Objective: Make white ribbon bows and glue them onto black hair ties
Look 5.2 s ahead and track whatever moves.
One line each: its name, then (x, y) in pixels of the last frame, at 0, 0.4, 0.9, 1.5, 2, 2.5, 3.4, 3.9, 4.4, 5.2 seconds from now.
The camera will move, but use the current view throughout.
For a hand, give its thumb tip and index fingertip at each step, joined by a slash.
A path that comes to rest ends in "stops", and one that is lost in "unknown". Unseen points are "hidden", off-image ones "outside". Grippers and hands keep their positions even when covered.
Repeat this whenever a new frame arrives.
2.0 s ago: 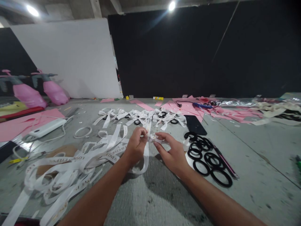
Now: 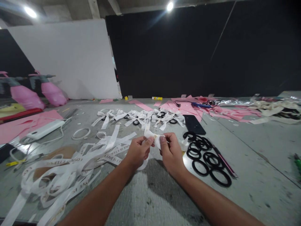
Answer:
white printed ribbon bow: (154, 139) (148, 137) (149, 138) (151, 135) (149, 138) (145, 140) (149, 138) (150, 140) (156, 137) (150, 140)
left hand: (153, 136)/(152, 145) (145, 131)/(143, 139) (140, 129)/(141, 135) (154, 139)/(151, 133) (155, 141)/(151, 147) (141, 128)/(144, 133) (148, 135)/(146, 135) (152, 139)/(152, 140) (155, 140)/(154, 148) (152, 137)/(153, 139)

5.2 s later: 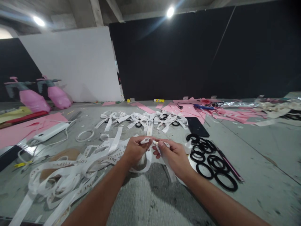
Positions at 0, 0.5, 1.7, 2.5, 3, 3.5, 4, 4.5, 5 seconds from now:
white printed ribbon bow: (153, 143) (145, 145) (157, 139) (151, 140) (149, 138) (156, 140) (156, 143) (152, 142) (162, 148)
left hand: (155, 140)/(156, 142) (147, 131)/(148, 137) (157, 140)/(154, 137) (157, 141)/(156, 141) (151, 138)/(150, 137) (155, 138)/(155, 141) (153, 137)/(151, 146) (147, 133)/(148, 142) (161, 152)/(161, 148)
right hand: (159, 142)/(153, 142) (157, 155)/(145, 145) (158, 140)/(158, 146) (157, 143)/(161, 135) (152, 151)/(154, 142) (160, 140)/(159, 148) (158, 142)/(162, 152) (155, 145)/(156, 144) (159, 148)/(157, 141)

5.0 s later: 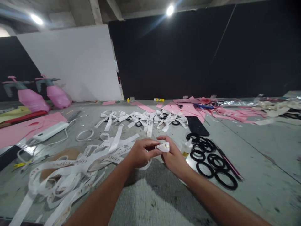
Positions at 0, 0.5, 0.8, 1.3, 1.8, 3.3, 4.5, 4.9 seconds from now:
white printed ribbon bow: (162, 147) (150, 141) (152, 141) (152, 141) (155, 142) (157, 142) (151, 141) (154, 141)
left hand: (161, 151)/(162, 147) (153, 136)/(152, 137) (155, 138)/(155, 139) (150, 133)/(150, 141) (156, 141)/(153, 146) (158, 144)/(157, 140) (152, 135)/(148, 140) (160, 143)/(160, 140)
right hand: (159, 147)/(157, 140) (155, 149)/(149, 139) (157, 147)/(152, 143) (161, 145)/(156, 142) (156, 149)/(155, 135) (158, 140)/(158, 147) (158, 146)/(152, 145) (158, 143)/(157, 142)

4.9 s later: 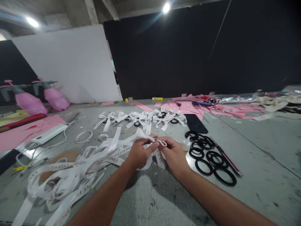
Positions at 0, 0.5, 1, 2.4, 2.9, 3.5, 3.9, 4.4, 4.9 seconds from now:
left hand: (157, 143)/(158, 139) (159, 146)/(159, 138) (153, 146)/(154, 149) (155, 144)/(155, 142) (152, 140)/(150, 140) (158, 144)/(155, 153) (157, 146)/(155, 144) (154, 140)/(151, 148) (159, 141)/(155, 147)
right hand: (156, 142)/(155, 141) (155, 141)/(152, 143) (159, 138)/(157, 143) (156, 140)/(155, 142) (159, 137)/(159, 135) (158, 139)/(161, 141) (157, 141)/(160, 142) (160, 148)/(157, 145) (158, 140)/(156, 140)

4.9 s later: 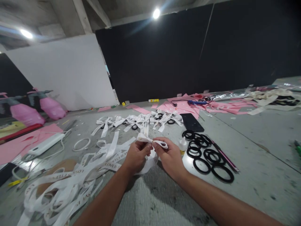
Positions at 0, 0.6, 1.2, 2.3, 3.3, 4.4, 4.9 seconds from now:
white printed ribbon bow: (152, 141) (152, 142) (160, 140) (148, 158) stops
black hair tie: hidden hidden (188, 135) (174, 199) stops
small glue bottle with yellow label: (182, 147) (182, 147) (182, 147) (182, 147) (181, 156) (178, 172) (177, 172)
left hand: (154, 143)/(152, 150) (159, 153)/(163, 155) (166, 145)/(161, 152) (143, 185)/(139, 173) (180, 221)/(181, 207) outside/(183, 224) outside/(183, 224)
right hand: (154, 143)/(152, 142) (155, 142)/(153, 141) (190, 128)/(193, 130) (173, 188)/(179, 188) (179, 162)/(171, 151) (173, 183)/(171, 173) (175, 183)/(174, 175)

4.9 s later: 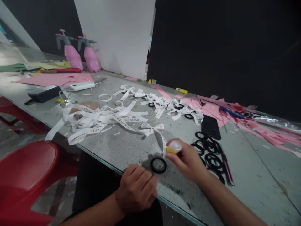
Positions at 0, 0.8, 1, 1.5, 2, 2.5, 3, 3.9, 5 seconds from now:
small glue bottle with yellow label: (174, 148) (180, 143) (174, 147) (167, 147) (172, 145) stops
left hand: (154, 184)/(158, 179) (154, 182)/(159, 178) (153, 183)/(159, 179) (150, 179)/(157, 177) (154, 180)/(162, 170) (156, 180)/(162, 171) stops
right hand: (167, 152)/(169, 149) (168, 147)/(168, 144) (167, 150)/(165, 147) (162, 151)/(161, 150) (173, 141)/(168, 141) (167, 141)/(165, 142) (167, 140)/(166, 144) stops

